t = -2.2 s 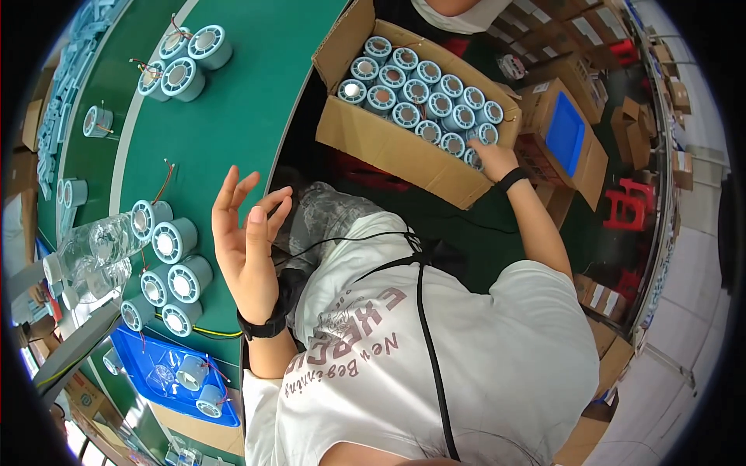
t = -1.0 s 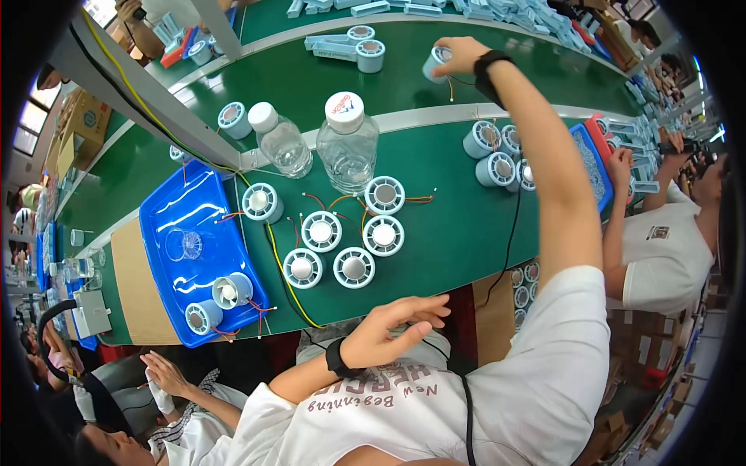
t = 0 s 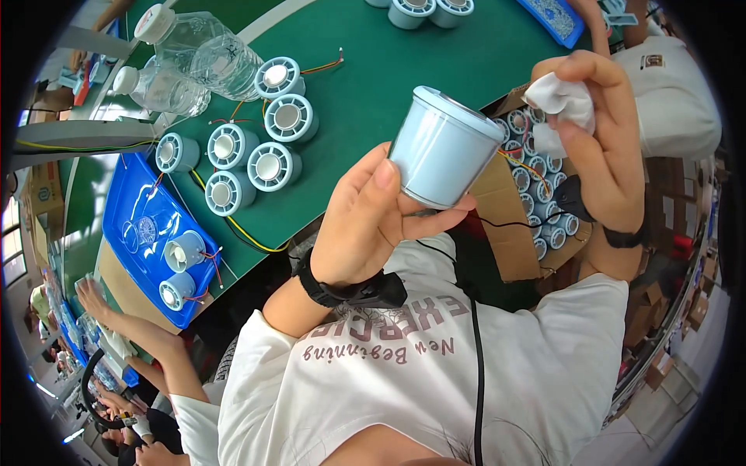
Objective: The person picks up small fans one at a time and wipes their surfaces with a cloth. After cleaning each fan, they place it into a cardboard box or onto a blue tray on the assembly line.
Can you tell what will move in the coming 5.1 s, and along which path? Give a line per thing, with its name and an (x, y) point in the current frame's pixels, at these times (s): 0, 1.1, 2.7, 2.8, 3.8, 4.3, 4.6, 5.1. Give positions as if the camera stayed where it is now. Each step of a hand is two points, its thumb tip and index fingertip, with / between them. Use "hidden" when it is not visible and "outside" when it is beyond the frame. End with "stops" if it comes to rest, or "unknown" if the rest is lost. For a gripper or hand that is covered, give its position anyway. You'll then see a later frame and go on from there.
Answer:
white wiping cloth: (563, 100) (518, 148) outside outside (507, 102) (533, 118) (541, 148) (575, 136)
small light blue fan: (445, 148) (447, 158) hidden hidden hidden hidden hidden (545, 113)
small light blue fan: hidden hidden outside outside (423, 129) (460, 162) (471, 173) (575, 150)
left hand: (384, 155)/(433, 146) (437, 203)/(420, 158) (429, 202)/(423, 143) (432, 205)/(428, 146) (430, 183)/(381, 108) (440, 212)/(394, 107) (404, 155)/(442, 142) (406, 168)/(414, 141)
right hand: (576, 108)/(549, 83) (506, 182)/(469, 112) outside outside (470, 174)/(415, 78) (505, 139)/(455, 89) (517, 217)/(462, 105) (567, 154)/(583, 138)

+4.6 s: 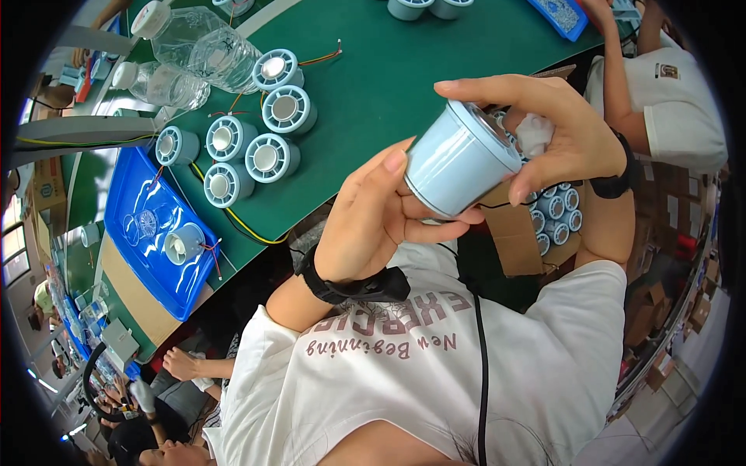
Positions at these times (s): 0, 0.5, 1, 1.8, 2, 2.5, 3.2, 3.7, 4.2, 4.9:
white wiping cloth: (534, 133) (575, 126) (587, 124) hidden hidden hidden (565, 138) (522, 146) (490, 157) (557, 135)
small light blue fan: (462, 160) (575, 142) (560, 130) stops
small light blue fan: hidden outside outside outside outside (434, 134) (422, 139) (421, 139) (435, 156) (562, 161)
left hand: (395, 143)/(436, 131) (399, 158)/(409, 131) (411, 160)/(421, 133) (351, 184)/(369, 151) (322, 156)/(369, 131) (366, 135)/(426, 138) (347, 134)/(419, 144) (404, 192)/(371, 114) (425, 191)/(422, 171) (397, 179)/(393, 156)
right hand: (511, 205)/(452, 91) (568, 146)/(584, 130) (570, 107)/(590, 96) outside outside (493, 92)/(475, 70) (579, 132)/(602, 103) (544, 127)/(541, 90) (435, 206)/(445, 101) (553, 166)/(574, 158)

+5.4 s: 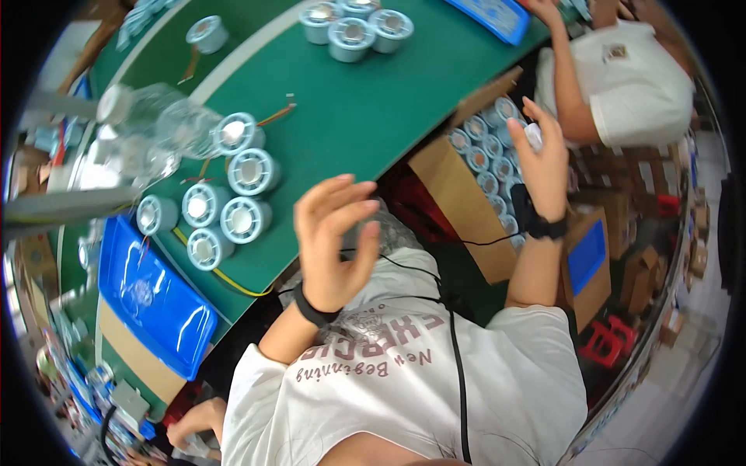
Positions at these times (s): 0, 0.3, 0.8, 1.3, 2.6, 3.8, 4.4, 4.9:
white wiping cloth: (533, 135) (518, 136) (484, 139) (425, 148) (486, 202) (538, 147) hidden hidden
small light blue fan: (206, 34) (206, 34) (247, 17) (375, 174) (431, 217) hidden hidden hidden
small light blue fan: hidden hidden hidden hidden hidden (154, 105) (154, 105) (184, 52)
left hand: (358, 218)/(359, 200) (352, 244)/(353, 232) (314, 258)/(298, 230) (385, 220)/(319, 151) (369, 200)/(425, 226) (407, 236)/(393, 182) (303, 253)/(299, 220) (314, 263)/(292, 220)
right hand: (513, 121)/(526, 102) (240, 30)/(217, 14) (254, 13)/(228, 5) (412, 200)/(357, 128) (462, 259)/(421, 171) (523, 119)/(517, 89) (198, 74)/(155, 82) (267, 31)/(207, 14)

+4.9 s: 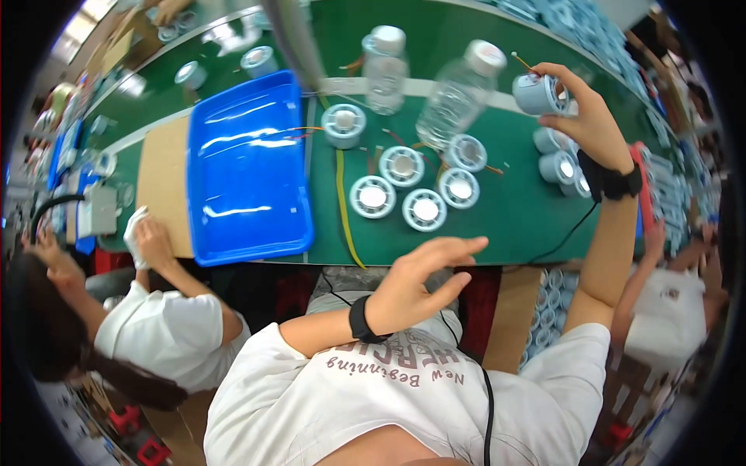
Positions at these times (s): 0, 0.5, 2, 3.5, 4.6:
white wiping cloth: hidden (569, 289) (565, 306) (550, 323) (590, 343)
small light blue fan: (540, 94) (539, 278) (526, 316) (522, 308) hidden
left hand: (465, 284)/(482, 247) (509, 305)/(540, 262) (519, 347)/(523, 289) (501, 316)/(529, 328) (496, 286)/(531, 289)
right hand: (549, 124)/(537, 72) (530, 325)/(547, 243) (548, 351)/(546, 282) (524, 337)/(540, 282) (588, 324)/(593, 314)

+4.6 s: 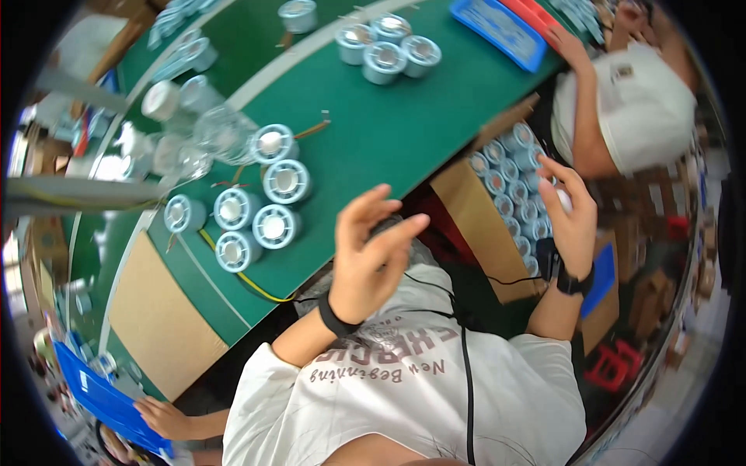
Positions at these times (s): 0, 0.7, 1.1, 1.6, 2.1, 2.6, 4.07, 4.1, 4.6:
white wiping cloth: (563, 200) (463, 102) (355, 38) (469, 174) (479, 199) (492, 213) hidden hidden hidden
small light blue fan: (297, 15) (320, 8) (303, 86) (401, 214) (419, 239) (436, 234) hidden hidden hidden
small light blue fan: hidden hidden hidden hidden hidden hidden outside outside (297, 65)
left hand: (392, 237)/(418, 218) (335, 271)/(344, 255) (345, 244)/(314, 208) (400, 264)/(353, 197) (407, 281)/(384, 203) (383, 252)/(408, 218) (384, 256)/(383, 219) (382, 261)/(383, 225) (369, 255)/(375, 228)
right hand: (542, 184)/(544, 166) (337, 12)/(307, 1) (338, 91)/(295, 53) (437, 213)/(391, 153) (467, 260)/(400, 198) (470, 263)/(430, 192) (310, 18)/outside (307, 13)/outside (306, 86)/(285, 57)

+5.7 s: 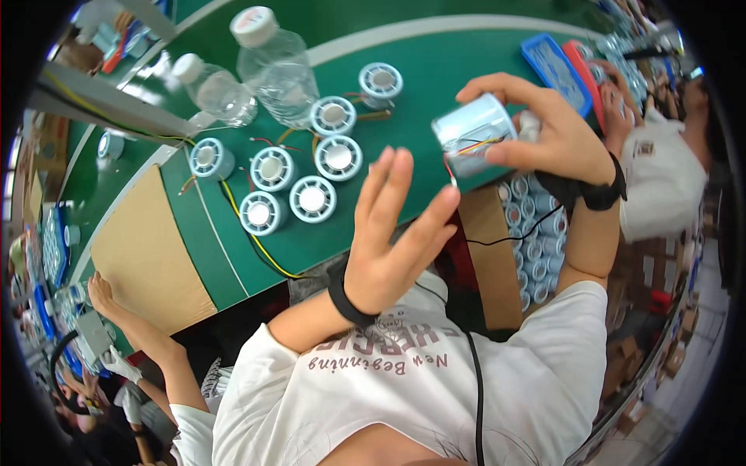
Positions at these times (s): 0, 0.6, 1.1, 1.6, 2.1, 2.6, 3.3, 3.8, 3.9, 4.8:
white wiping cloth: (528, 126) (543, 222) (523, 176) (499, 132) (473, 94) (510, 161) hidden hidden hidden hidden
small light blue fan: (380, 84) (380, 84) (380, 84) (380, 84) (416, 114) (448, 191) (515, 65) hidden hidden hidden
small light blue fan: (474, 134) (496, 241) (506, 50) (498, 37) (498, 37) (498, 37) (498, 37) hidden hidden hidden
small light blue fan: hidden hidden hidden hidden hidden (155, 90) (155, 90) (155, 90) (155, 90) outside
left hand: (433, 220)/(445, 181) (449, 230)/(482, 222) (431, 237)/(446, 202) (414, 244)/(423, 210) (397, 221)/(380, 165) (433, 234)/(416, 172) (402, 243)/(415, 205) (364, 272)/(372, 235) (344, 281)/(346, 245) (296, 239)/(248, 216)
right hand: (488, 154)/(472, 96) (503, 256)/(486, 193) (502, 63)/(507, 28) (404, 94)/(368, 44) (446, 140)/(407, 84) (490, 225)/(445, 144) (495, 63)/(520, 53) (250, 1)/outside (227, 21)/(206, 20) outside

